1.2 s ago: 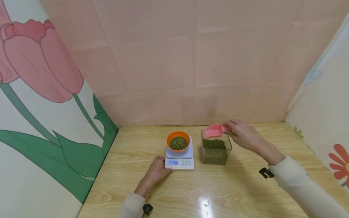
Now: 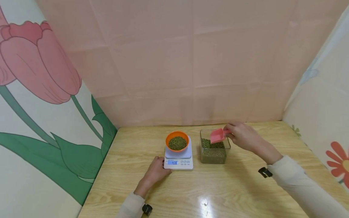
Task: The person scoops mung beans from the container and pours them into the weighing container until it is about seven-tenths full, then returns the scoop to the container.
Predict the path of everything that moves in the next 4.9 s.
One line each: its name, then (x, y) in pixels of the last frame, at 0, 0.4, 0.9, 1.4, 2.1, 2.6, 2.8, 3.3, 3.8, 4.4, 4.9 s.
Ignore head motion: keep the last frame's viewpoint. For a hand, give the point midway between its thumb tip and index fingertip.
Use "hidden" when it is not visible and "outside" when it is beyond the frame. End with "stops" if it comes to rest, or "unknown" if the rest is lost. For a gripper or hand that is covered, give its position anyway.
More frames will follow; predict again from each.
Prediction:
pink plastic scoop: (219, 136) (217, 137) (218, 139) (217, 140) (215, 140) (214, 141) (214, 141) (213, 141) stops
right hand: (231, 133) (229, 135) (228, 137) (227, 138) (225, 138) (224, 140) (223, 140) (222, 140) stops

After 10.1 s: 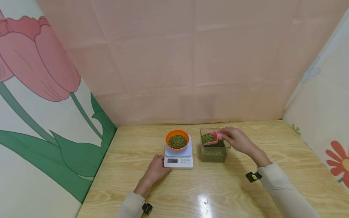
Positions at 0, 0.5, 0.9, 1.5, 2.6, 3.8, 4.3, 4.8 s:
pink plastic scoop: (211, 138) (211, 138) (212, 137) (213, 136) (216, 135) (215, 133) (213, 131) (213, 130)
right hand: (225, 136) (226, 136) (226, 136) (228, 134) (231, 133) (231, 132) (229, 131) (229, 130)

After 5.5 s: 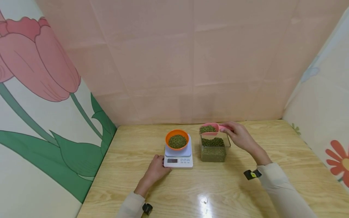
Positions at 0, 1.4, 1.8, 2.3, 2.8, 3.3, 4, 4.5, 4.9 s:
pink plastic scoop: (210, 129) (201, 128) (199, 128) (197, 128) (196, 128) (195, 128) (193, 129) stops
right hand: (226, 128) (216, 128) (214, 127) (212, 128) (211, 127) (210, 127) (207, 128) stops

